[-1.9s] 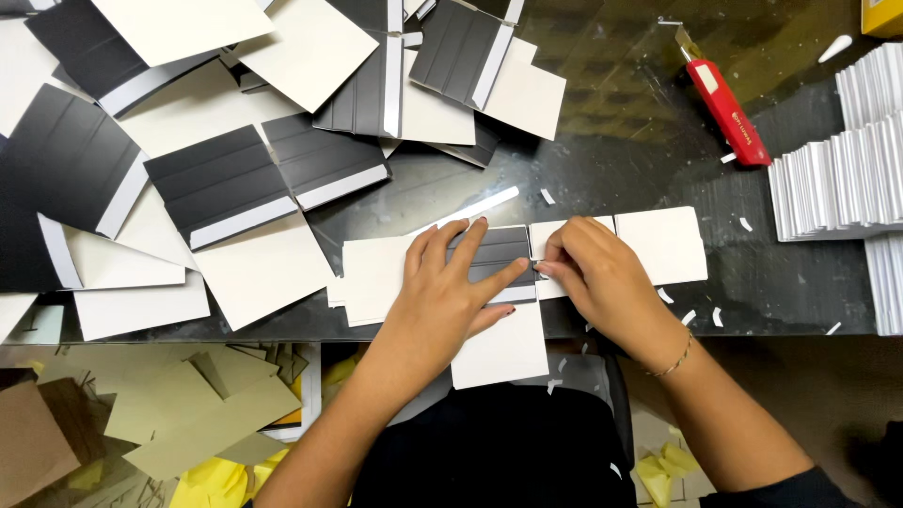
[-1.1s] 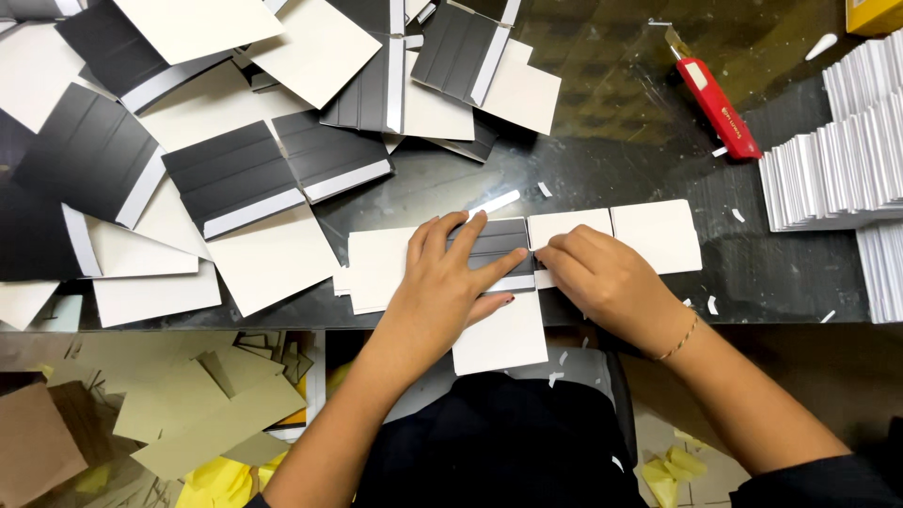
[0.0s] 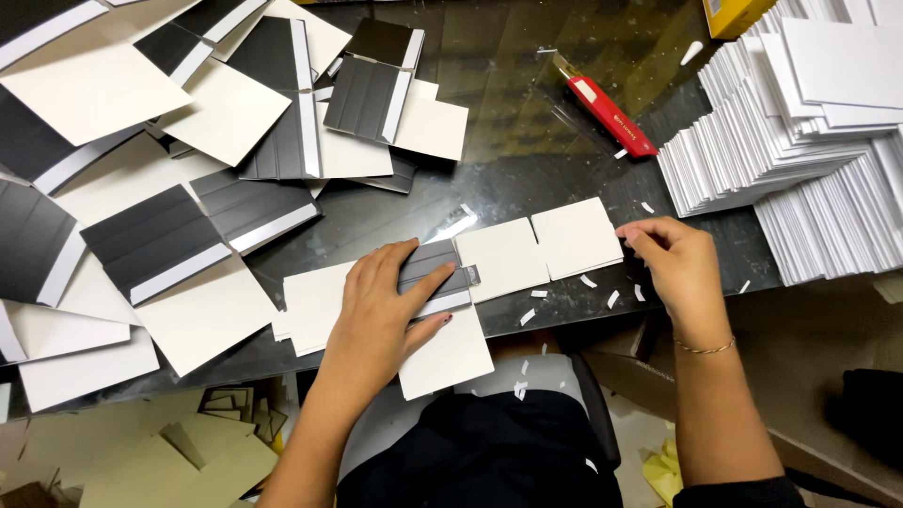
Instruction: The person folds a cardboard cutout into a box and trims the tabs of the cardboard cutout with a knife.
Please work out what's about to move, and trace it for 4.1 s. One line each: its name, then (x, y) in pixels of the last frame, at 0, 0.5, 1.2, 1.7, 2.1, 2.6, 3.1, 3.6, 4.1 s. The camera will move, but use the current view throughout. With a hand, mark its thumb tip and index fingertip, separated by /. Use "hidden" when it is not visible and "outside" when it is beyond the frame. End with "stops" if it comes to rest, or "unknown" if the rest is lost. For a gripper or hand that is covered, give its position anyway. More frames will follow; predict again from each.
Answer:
black and white cardboard cutout: (454, 286) (446, 291) (441, 278) (444, 275) (444, 277) (448, 287) (450, 299) outside outside
black and white cardboard cutout: hidden hidden hidden hidden hidden hidden (302, 329) (302, 329) (407, 312)
left hand: (446, 314)/(447, 265) (445, 314)/(447, 267) (447, 309)/(450, 274) (448, 307)/(448, 272) (448, 308)/(448, 273) (454, 312)/(454, 278) (444, 303)/(443, 239) (80, 57)/outside (326, 348)/(309, 265)
right hand: (630, 234)/(618, 232) (527, 254)/(521, 247) (474, 258)/(461, 234) (473, 259)/(462, 235) (468, 265)/(455, 238) (466, 269)/(464, 235) (502, 267)/(604, 189) (497, 270)/(485, 247) (450, 295)/(453, 248)

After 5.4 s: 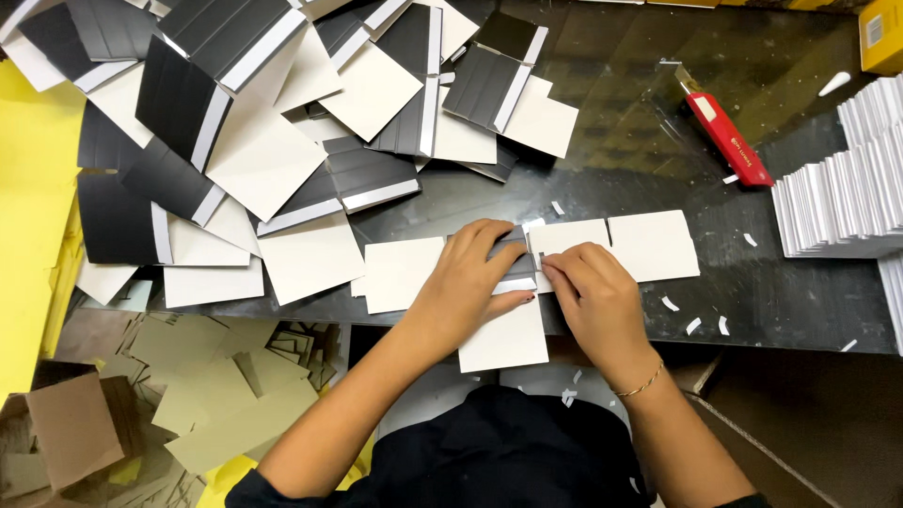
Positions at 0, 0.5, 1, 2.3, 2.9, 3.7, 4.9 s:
right hand: (547, 263)/(545, 261) (547, 269)/(544, 267) (546, 272)/(542, 268) (548, 278)/(549, 275) (550, 243)/(557, 243) (701, 241)/(705, 229) (547, 247)/(544, 213)

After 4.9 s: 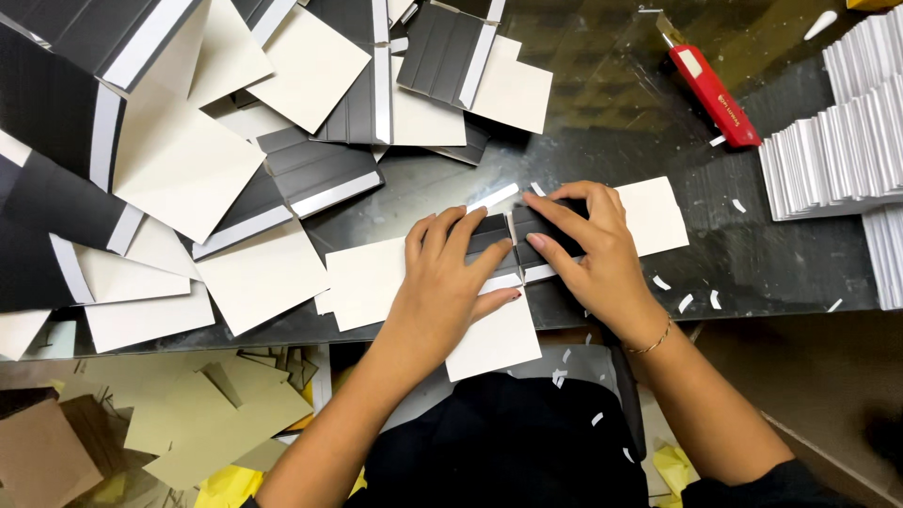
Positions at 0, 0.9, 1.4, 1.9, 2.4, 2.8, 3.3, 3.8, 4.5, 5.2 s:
black and white cardboard cutout: (505, 275) (506, 276) (504, 270) (506, 257) (258, 163) outside outside outside outside hidden
black and white cardboard cutout: (361, 282) (361, 282) (361, 282) (361, 282) (361, 282) (361, 282) (500, 287) (580, 273) (503, 296) (500, 296)
left hand: (515, 289)/(505, 244) (513, 289)/(502, 252) (513, 291)/(500, 257) (508, 273)/(485, 258) unknown
right hand: (532, 235)/(526, 197) (521, 241)/(521, 202) (515, 249)/(528, 214) (557, 279)/(642, 186) (566, 274)/(570, 237) (535, 285)/(541, 243) (534, 289)/(540, 250) (550, 308)/(551, 299) (543, 298)/(539, 272) (534, 278)/(532, 279)

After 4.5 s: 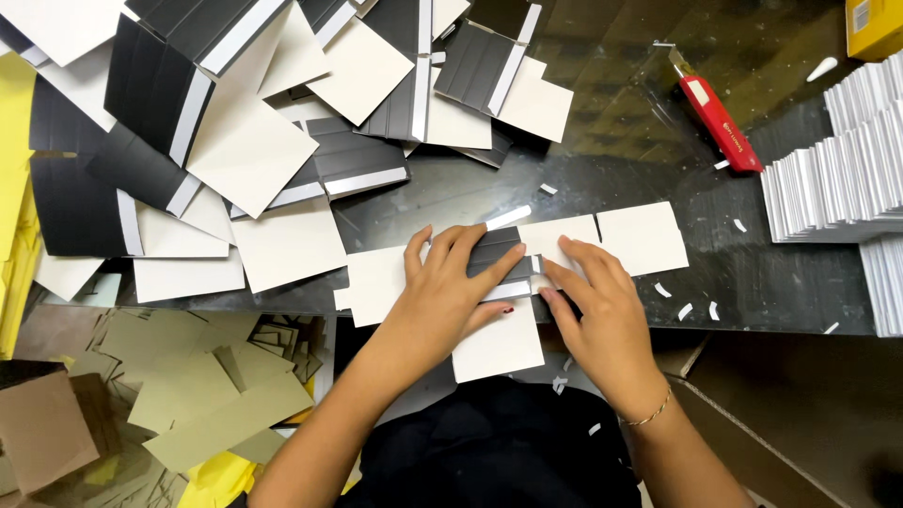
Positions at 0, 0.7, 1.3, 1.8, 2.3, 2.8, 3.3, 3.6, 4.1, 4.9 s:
right hand: (545, 287)/(544, 262) (538, 266)/(536, 268) (534, 269)/(531, 270) (535, 272)/(532, 271) (535, 272)/(531, 270) (534, 271)/(532, 269) (540, 274)/(540, 272) (543, 270)/(544, 269) (532, 269)/(533, 268) (540, 270)/(538, 269)

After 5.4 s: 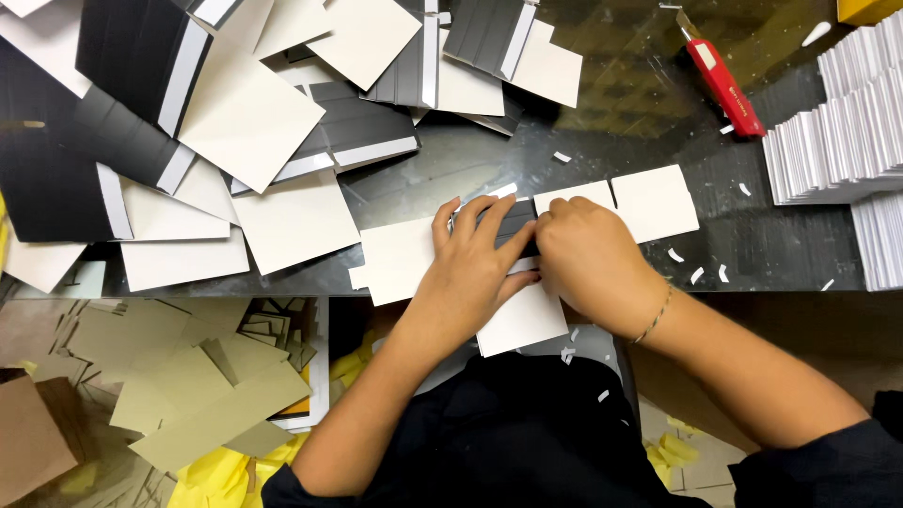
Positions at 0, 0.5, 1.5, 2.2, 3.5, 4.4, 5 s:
black and white cardboard cutout: (522, 258) (524, 258) (527, 257) (531, 258) (543, 255) stops
left hand: (530, 277)/(530, 227) (535, 275)/(531, 227) (535, 273)/(534, 224) (539, 276)/(535, 223) (544, 271)/(541, 237) stops
right hand: (561, 243)/(563, 239) (564, 233)/(560, 228) (556, 228)/(556, 230) (591, 250)/(602, 265) (573, 210)/(563, 181) (557, 214)/(548, 186) (547, 230)/(549, 191)

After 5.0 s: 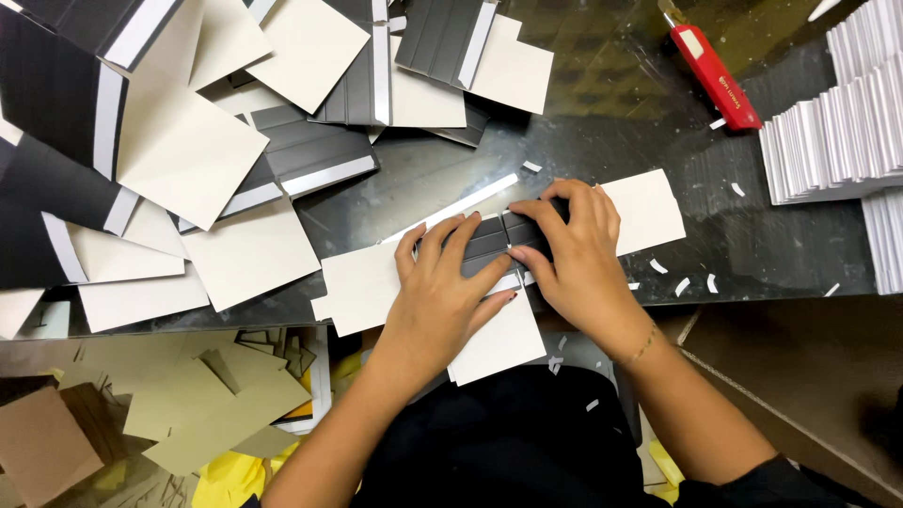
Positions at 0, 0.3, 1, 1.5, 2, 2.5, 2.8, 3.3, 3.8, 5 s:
black and white cardboard cutout: (508, 275) (506, 272) (299, 125) outside stops
black and white cardboard cutout: (357, 289) (357, 289) (357, 289) (493, 289) (488, 300) (499, 297) (498, 295) (497, 293) (497, 294) (507, 290)
left hand: (512, 291)/(504, 262) (510, 285)/(496, 244) unknown
right hand: (514, 249)/(513, 208) (548, 234)/(569, 172) (544, 258)/(548, 216) (572, 292)/(577, 233) (548, 299)/(549, 239) (543, 254)/(544, 247) (524, 260)/(523, 260) (519, 258)/(522, 262) (590, 321)/(597, 332) (574, 259)/(555, 219)

